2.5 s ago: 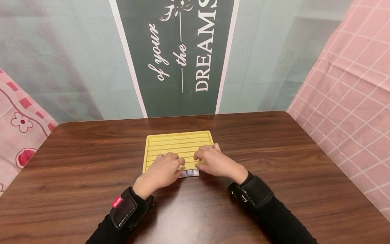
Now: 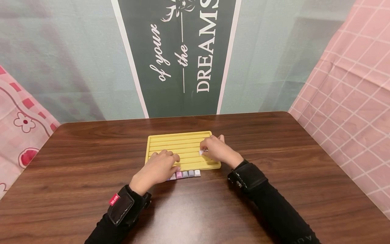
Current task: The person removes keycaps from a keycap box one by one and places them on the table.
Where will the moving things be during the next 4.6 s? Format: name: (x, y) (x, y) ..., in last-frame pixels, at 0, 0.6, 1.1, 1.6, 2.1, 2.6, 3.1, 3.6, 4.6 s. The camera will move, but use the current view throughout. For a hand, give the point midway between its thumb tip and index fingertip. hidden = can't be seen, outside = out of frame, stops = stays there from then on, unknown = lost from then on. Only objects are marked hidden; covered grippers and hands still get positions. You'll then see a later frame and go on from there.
white keycap: (201, 152) (201, 153) (202, 151) (203, 153) (202, 159) (203, 167) (202, 171) stops
left hand: (182, 167) (182, 167) (182, 167) (185, 168) (188, 172) (190, 175) (191, 176) (192, 177) (194, 181)
right hand: (205, 156) (205, 156) (205, 155) (207, 156) (205, 162) (207, 170) (208, 175) stops

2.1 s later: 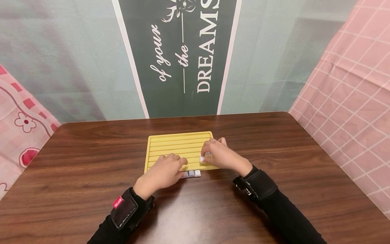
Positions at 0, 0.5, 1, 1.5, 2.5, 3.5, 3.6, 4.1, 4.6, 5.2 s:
white keycap: (202, 159) (203, 167) (203, 172) stops
left hand: (189, 172) (191, 175) (192, 176) (192, 177) (195, 181) (199, 187) stops
right hand: (206, 162) (208, 170) (208, 175) (210, 177) (209, 176) (209, 176) stops

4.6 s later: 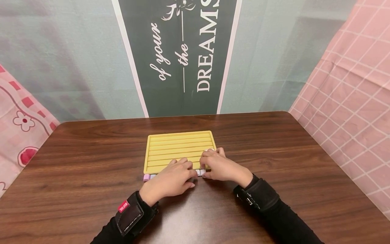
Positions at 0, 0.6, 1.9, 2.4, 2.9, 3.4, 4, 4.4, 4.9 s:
left hand: (198, 186) (197, 184) (190, 171) (187, 168) (183, 165) (177, 162) (174, 161) stops
right hand: (208, 175) (206, 173) (207, 151) (208, 152) (210, 154) stops

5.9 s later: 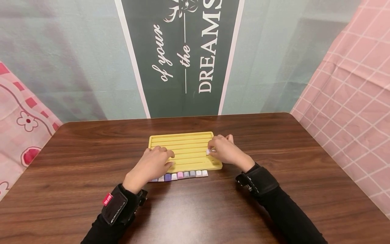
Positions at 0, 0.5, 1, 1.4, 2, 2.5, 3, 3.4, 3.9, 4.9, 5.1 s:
white keycap: (208, 152) (210, 155) (210, 159) (211, 164) (211, 170) stops
left hand: (177, 163) (180, 166) (183, 168) (184, 170) (186, 172) (189, 174) (192, 178) stops
right hand: (212, 155) (214, 158) (214, 164) (216, 168) (216, 174) stops

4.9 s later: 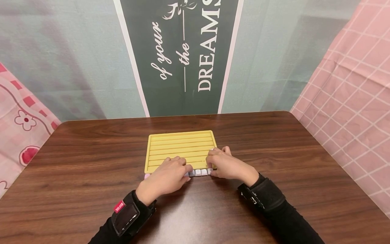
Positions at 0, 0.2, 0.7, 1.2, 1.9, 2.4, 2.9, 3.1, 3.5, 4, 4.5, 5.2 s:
left hand: (191, 180) (191, 180) (192, 180) (192, 181) (191, 179) (190, 175) (188, 174) (188, 173) (186, 172) (184, 169) (180, 166) (179, 166)
right hand: (216, 174) (216, 174) (216, 174) (215, 174) (214, 158) (216, 154) (216, 150) (215, 149) (216, 151) stops

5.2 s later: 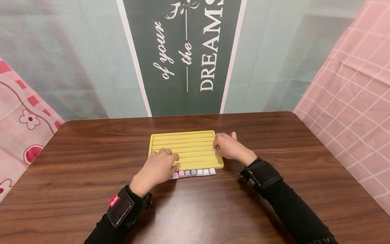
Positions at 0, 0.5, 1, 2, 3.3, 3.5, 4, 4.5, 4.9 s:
white keycap: (215, 151) (215, 151) (214, 151) (217, 149) (218, 161) (218, 164) (218, 169) stops
left hand: (181, 166) (182, 166) (182, 166) (184, 168) (187, 172) (187, 173) (188, 176) stops
right hand: (219, 153) (219, 154) (218, 153) (220, 152) (223, 166) (223, 168) (224, 173) stops

